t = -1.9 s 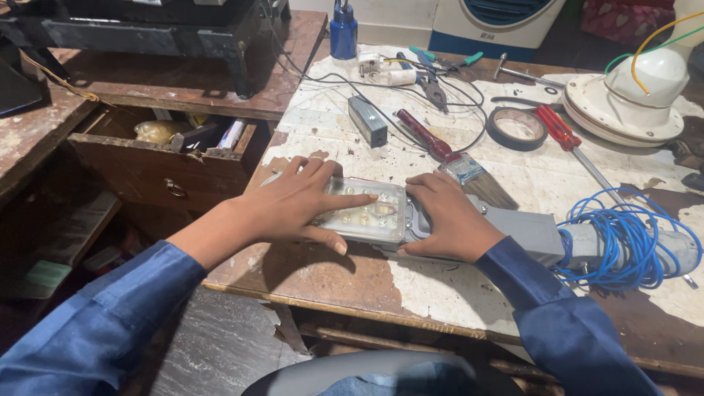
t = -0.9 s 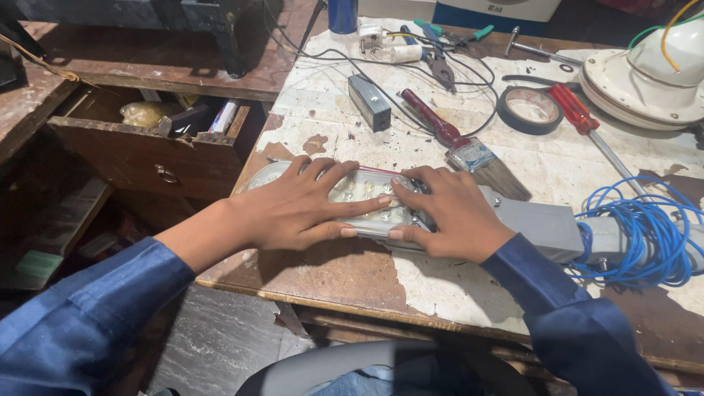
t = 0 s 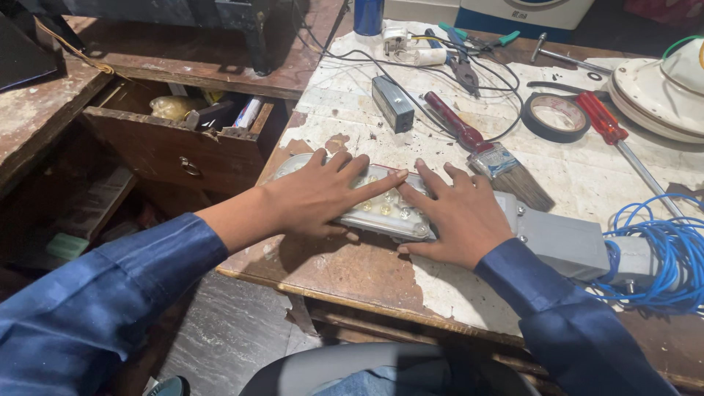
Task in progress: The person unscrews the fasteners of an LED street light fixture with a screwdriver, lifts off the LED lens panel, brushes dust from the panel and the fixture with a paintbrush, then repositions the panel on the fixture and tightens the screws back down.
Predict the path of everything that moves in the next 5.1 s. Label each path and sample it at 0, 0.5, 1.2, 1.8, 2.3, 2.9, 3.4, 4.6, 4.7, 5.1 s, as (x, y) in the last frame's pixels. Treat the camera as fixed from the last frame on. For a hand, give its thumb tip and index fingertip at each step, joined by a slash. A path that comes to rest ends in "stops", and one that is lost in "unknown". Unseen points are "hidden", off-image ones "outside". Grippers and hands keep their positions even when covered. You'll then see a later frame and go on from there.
clear LED lens panel: (359, 198) (359, 189) (358, 190) (359, 187) (357, 182) (362, 189) (352, 187) stops
left hand: (343, 239)/(399, 173) (353, 235)/(413, 176) (335, 224)/(400, 166) (337, 225)/(397, 168) (338, 232)/(397, 169) (370, 237)/(403, 152) (373, 135)/(387, 114) (389, 116)/(404, 99) (388, 120)/(400, 98) (398, 123)/(398, 103)
right hand: (405, 253)/(403, 182) (410, 240)/(406, 186) (395, 241)/(419, 160) (391, 239)/(417, 167) (390, 232)/(416, 161) (392, 238)/(418, 164) (388, 237)/(415, 162) (385, 238)/(416, 168) (386, 238)/(416, 169) (380, 241)/(415, 169)

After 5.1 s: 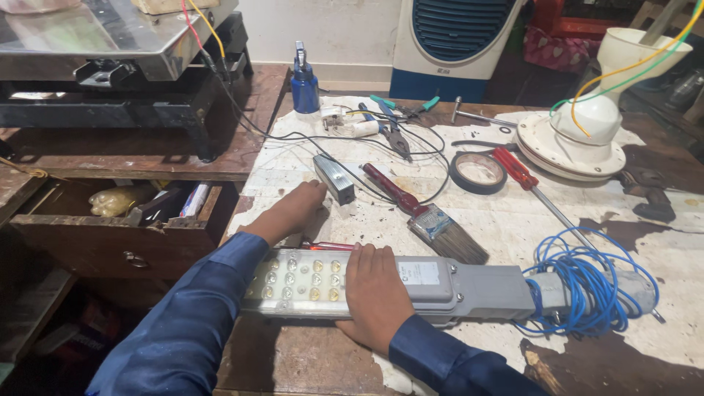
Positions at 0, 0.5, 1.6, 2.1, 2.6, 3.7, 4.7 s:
small metal screw: hidden hidden hidden (383, 243) (384, 251) (370, 257) (374, 254)
left hand: (339, 206)/(337, 187) (327, 231)/(323, 195) (329, 221)/(327, 203) (383, 239)/(379, 231) (385, 253)/(384, 248) (374, 255)/(374, 244) (386, 249)/(375, 242)
right hand: (339, 323)/(361, 246) (368, 335)/(357, 247) (390, 245)/(385, 236) (388, 250)/(393, 240) (393, 255)/(398, 245) (399, 244)/(401, 239) (403, 244)/(404, 242)

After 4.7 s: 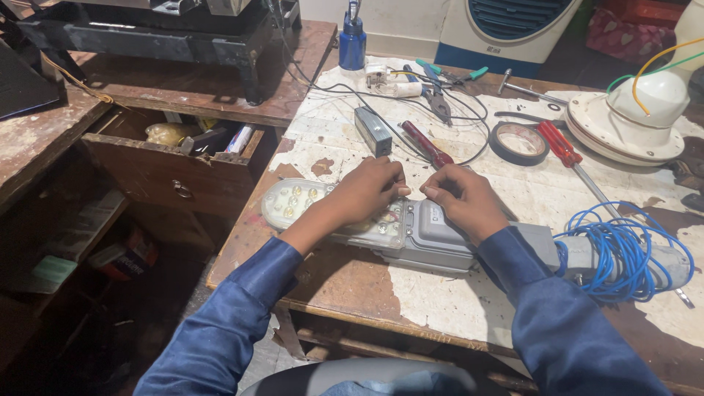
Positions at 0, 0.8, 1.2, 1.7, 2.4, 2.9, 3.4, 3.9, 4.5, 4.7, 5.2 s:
left hand: (413, 191)/(402, 184) (409, 196)/(399, 183) (398, 197)/(417, 177) (407, 205)/(423, 188) (377, 248)/(394, 229) (371, 259)/(391, 241) (375, 256)/(395, 236) (377, 261)/(395, 233) (375, 273)/(381, 245) (384, 290)/(382, 269) (328, 271)/(286, 225)
right hand: (428, 192)/(430, 190) (426, 193)/(428, 191) (424, 193)/(428, 191) (424, 195)/(426, 191) (423, 193)/(426, 190) (424, 192)/(428, 190) (443, 172)/(439, 182) (439, 174)/(435, 185) (476, 220)/(474, 204) (479, 217)/(478, 197) (484, 216)/(480, 201)

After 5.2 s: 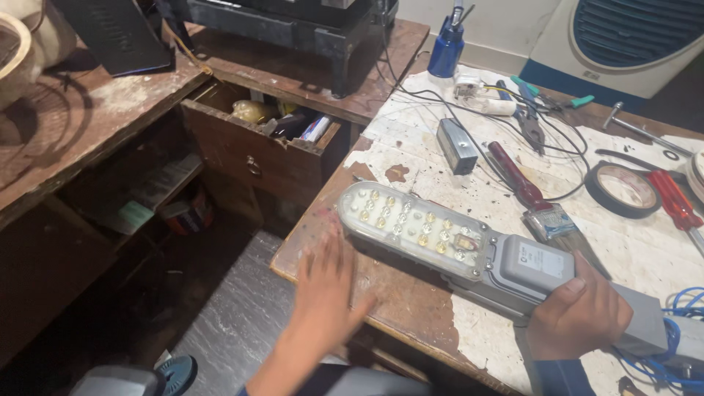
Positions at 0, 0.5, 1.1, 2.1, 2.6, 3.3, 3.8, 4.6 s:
left hand: (381, 298)/(348, 239) (359, 252)/(340, 221) (336, 260)/(327, 230) (491, 308)/(526, 290) (507, 316)/(523, 293) (362, 248)/(352, 220) (363, 242)/(355, 213) (415, 191)/(429, 160)
right hand: (577, 283)/(572, 263) (575, 282)/(570, 261) (550, 305)/(563, 281) (530, 318)/(545, 291) (508, 312)/(526, 284) (543, 310)/(556, 290) unknown

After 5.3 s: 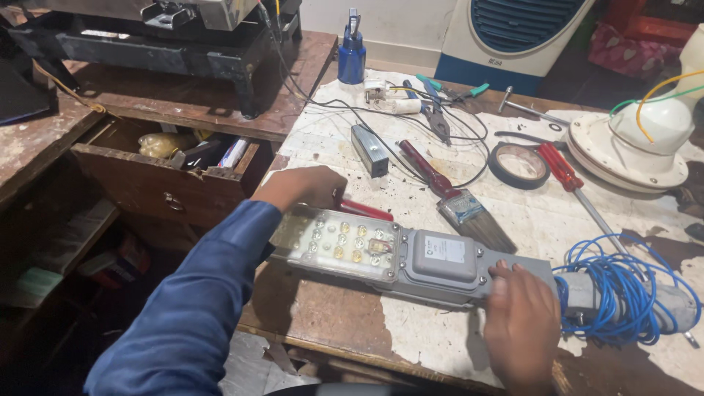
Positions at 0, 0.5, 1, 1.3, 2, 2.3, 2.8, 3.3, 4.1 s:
large screwdriver with translucent dark red handle: (359, 208) (369, 210) (378, 90) (398, 126) (413, 138) (406, 163) (424, 168) (449, 159) (420, 202)
left hand: (342, 204)/(349, 195) (352, 210)/(360, 199) (391, 120)/(388, 71) (416, 85)/(404, 76) (438, 145)/(407, 66) (442, 135)/(431, 80) (458, 141)/(452, 82) (489, 143)/(449, 107) (500, 112)/(492, 115)
right hand: (489, 287)/(492, 270) (431, 294)/(443, 241) (417, 253)/(425, 231) (422, 272)/(402, 248) (393, 290)/(396, 265) (385, 290)/(395, 266) (378, 298)/(386, 235) (367, 296)/(380, 240) (373, 299)/(384, 244)

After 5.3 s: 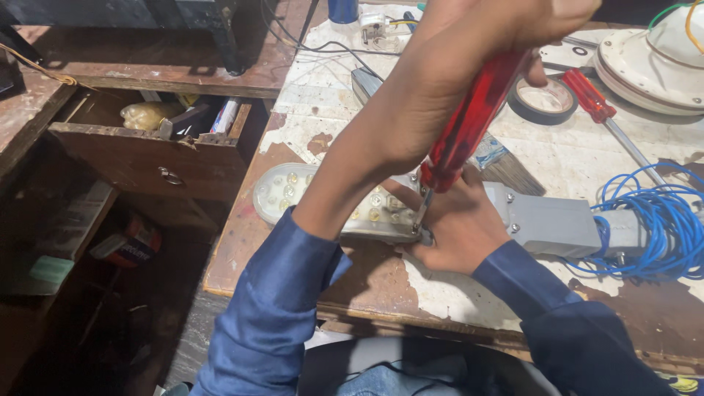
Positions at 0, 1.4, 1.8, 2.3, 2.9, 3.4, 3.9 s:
large screwdriver with translucent dark red handle: (462, 126) (493, 124) (483, 125) (422, 96) (381, 274) (371, 269) (366, 233)
left hand: (530, 53)/(566, 24) (530, 16)/(552, 2) (536, 15)/outside (472, 106)/(414, 55) (374, 301)/(345, 235) (359, 338)/(332, 245) (363, 280)/(322, 219)
right hand: (403, 250)/(391, 180) (409, 251)/(390, 190) (405, 252)/(394, 194) (414, 251)/(408, 203) (411, 257)/(401, 187) stops

